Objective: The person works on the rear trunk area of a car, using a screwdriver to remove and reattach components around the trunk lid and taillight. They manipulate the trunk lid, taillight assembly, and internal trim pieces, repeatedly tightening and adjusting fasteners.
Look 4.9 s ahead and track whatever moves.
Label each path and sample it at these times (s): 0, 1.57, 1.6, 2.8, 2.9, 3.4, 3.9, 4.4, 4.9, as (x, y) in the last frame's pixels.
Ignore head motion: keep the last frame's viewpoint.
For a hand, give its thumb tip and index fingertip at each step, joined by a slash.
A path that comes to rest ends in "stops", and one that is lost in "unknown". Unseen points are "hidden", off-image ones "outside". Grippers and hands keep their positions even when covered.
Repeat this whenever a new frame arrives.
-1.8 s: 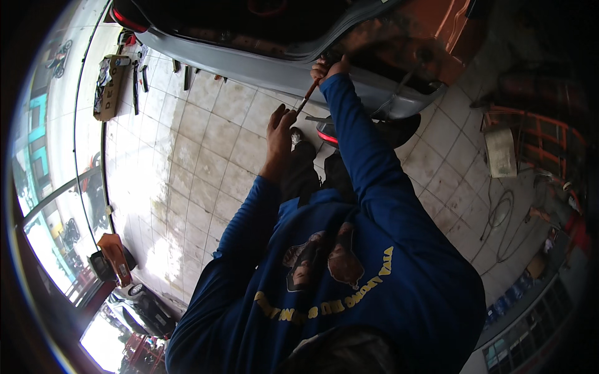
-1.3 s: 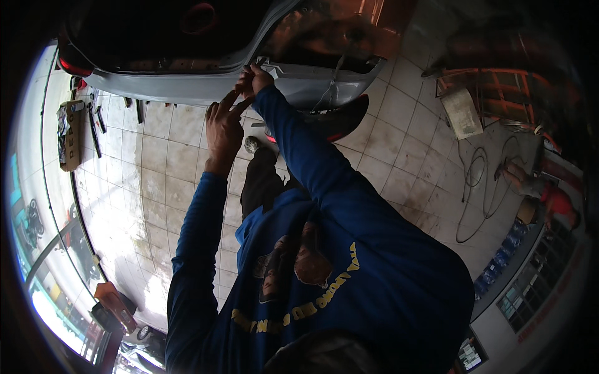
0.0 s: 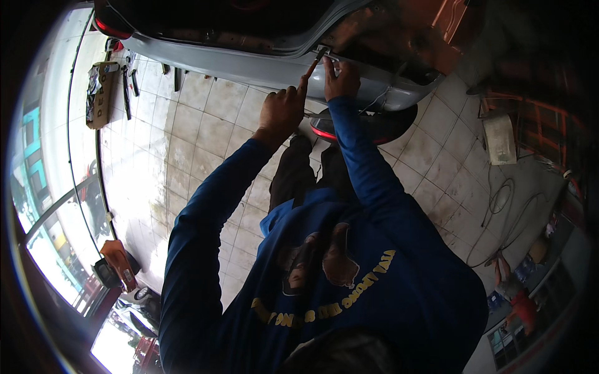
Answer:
orange T-handle socket wrench: (308, 74) (314, 89) (314, 90) (316, 85) (319, 81) (311, 72) (317, 72) (316, 67) (314, 77)
left hand: (295, 100)/(303, 76) (303, 112)/(299, 97) (305, 111)/(301, 94) (304, 96)/(309, 91) (305, 87)/(318, 87) (309, 79)/(317, 79) (313, 88)/(312, 85) (306, 94)/(306, 76) (308, 96)/(305, 84)
right hand: (319, 60)/(336, 66) (333, 56)/(318, 59) (333, 55)/(318, 59) (326, 46)/(317, 49) (329, 44)/(320, 48) (341, 53)/(358, 54) (336, 57)/(354, 54) (332, 57)/(350, 53) (330, 56)/(345, 54)

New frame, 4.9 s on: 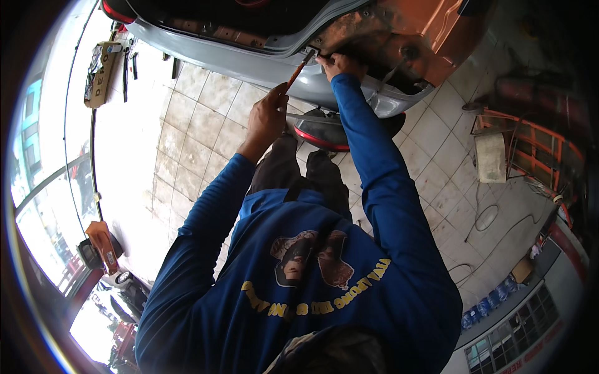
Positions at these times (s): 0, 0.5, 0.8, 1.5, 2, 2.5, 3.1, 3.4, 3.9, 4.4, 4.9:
orange T-handle socket wrench: (294, 78) (286, 73) (290, 80) (289, 81) (287, 76) (298, 89) (296, 95) (294, 96) (294, 88) (291, 88) (290, 90)
left hand: (286, 97)/(285, 84) (267, 89)/(276, 87) (280, 97)/(284, 95) (281, 99)/(282, 93) (265, 91)/(282, 88) (291, 114)/(289, 94) (287, 133)/(280, 106) (277, 120)/(287, 121) (282, 103)/(292, 101) (277, 117)/(274, 97) (275, 120)/(273, 101)
right hand: (316, 57)/(332, 57) (315, 59)/(328, 62) (316, 62)/(328, 69) (315, 62)/(330, 66) (317, 61)/(330, 68) (317, 65)/(327, 71) (311, 70)/(298, 76) (311, 68)/(295, 72) (315, 61)/(298, 65) (318, 56)/(302, 60) (318, 57)/(303, 56)

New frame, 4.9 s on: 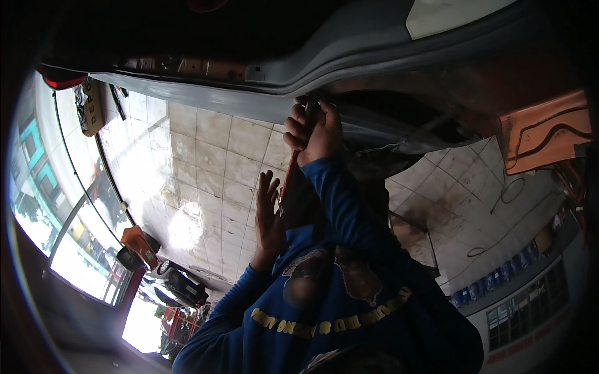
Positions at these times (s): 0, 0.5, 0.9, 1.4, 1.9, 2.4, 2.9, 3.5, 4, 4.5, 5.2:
orange T-handle socket wrench: (293, 161) (289, 162) (287, 146) (277, 143) (284, 141) (281, 123) (269, 145) (279, 139) (302, 114) (284, 129) (286, 127)
left hand: (283, 200)/(275, 173) (278, 195)/(271, 172) (275, 188)/(265, 165) (280, 187)/(279, 168) (267, 178)/(269, 161) (263, 167)/(267, 140) (265, 197)/(255, 172) (259, 186)/(254, 164) (283, 160)/(294, 137) (260, 167)/(270, 142) (259, 164)/(270, 138)
right hand: (321, 96)/(300, 100) (316, 97)/(298, 96) (296, 107)/(286, 107) (276, 114)/(269, 112) (405, 146)/(406, 138) (326, 143)/(322, 142) (258, 126)/(255, 130) (275, 122)/(271, 122) (280, 114)/(278, 112) (485, 109)/(474, 99) (494, 122)/(482, 105)

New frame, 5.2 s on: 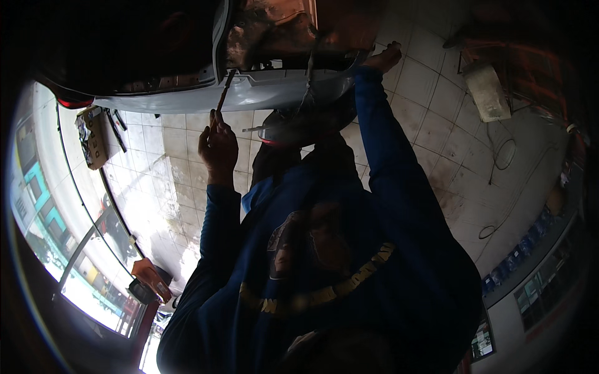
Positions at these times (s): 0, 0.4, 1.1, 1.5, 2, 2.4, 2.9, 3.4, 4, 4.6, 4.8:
orange T-handle socket wrench: (222, 100) (224, 101) (224, 100) (223, 104) (221, 113) (220, 111) (226, 107) (224, 108) (216, 156) (250, 238) (227, 215)
left hand: (206, 128)/(213, 110) (211, 131)/(218, 112) (209, 129)/(219, 110) (214, 129)/(220, 113) (221, 129)/(200, 115) (207, 141)/(201, 132) (213, 135)/(222, 124) (219, 127)/(226, 118) (214, 175)/(222, 163) (250, 231)/(253, 229) (225, 216)/(230, 213)
right hand: (397, 49)/(392, 45) (393, 65)/(389, 67) (394, 57)/(388, 57) (388, 55)/(380, 55) (389, 54)/(380, 54) (389, 54)/(382, 55) (381, 57)/(388, 57) (381, 58)/(384, 56) (389, 57)/(388, 59) (244, 118)/(252, 110) (241, 134)/(250, 129)

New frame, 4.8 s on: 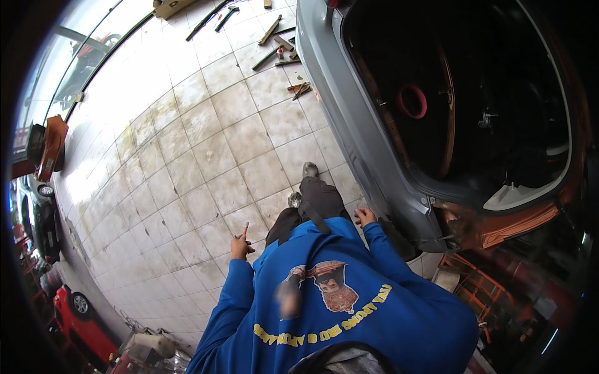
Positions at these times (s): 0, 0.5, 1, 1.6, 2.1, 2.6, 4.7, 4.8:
orange T-handle socket wrench: (244, 234) (208, 218) (187, 154) (174, 85) (182, 30) outside hidden hidden
left hand: (245, 234)/(246, 234) (210, 220)/(212, 220) (196, 161)/(200, 162) (171, 86)/(175, 89) (180, 30)/(181, 33) outside outside outside
right hand: (356, 209)/(358, 210) (328, 104)/(339, 104) (348, 35)/(373, 44) (356, 47)/(380, 51) (339, 49)/(360, 58) (250, 79)/(258, 89) outside outside

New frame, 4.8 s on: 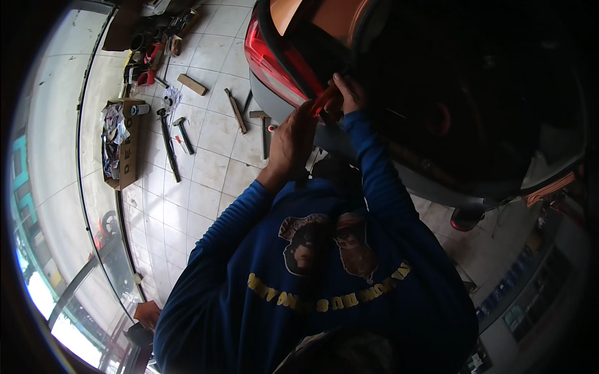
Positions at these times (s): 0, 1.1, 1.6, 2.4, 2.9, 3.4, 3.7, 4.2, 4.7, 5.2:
red-handled screwdriver: (325, 97) (323, 97) (327, 99) (328, 91) (324, 97) (328, 102) (326, 98) (329, 97) (323, 90) (331, 55)
left hand: (310, 124)/(311, 106) (326, 118)/(321, 101) (336, 113)/(320, 104) (313, 110)/(311, 114) (314, 109)/(310, 117) (325, 116)/(317, 118) (321, 125)/(314, 124) (327, 112)/(313, 103) (322, 107)/(310, 99) (341, 65)/(331, 69)
right hand: (335, 76)/(329, 84) (329, 69)/(321, 76) (328, 80)/(321, 82) (334, 72)/(325, 77) (330, 76)/(326, 79) (325, 80)/(326, 81) (338, 78)/(329, 83) (343, 87)/(336, 83) (345, 79)/(334, 78) (333, 96)/(326, 103)

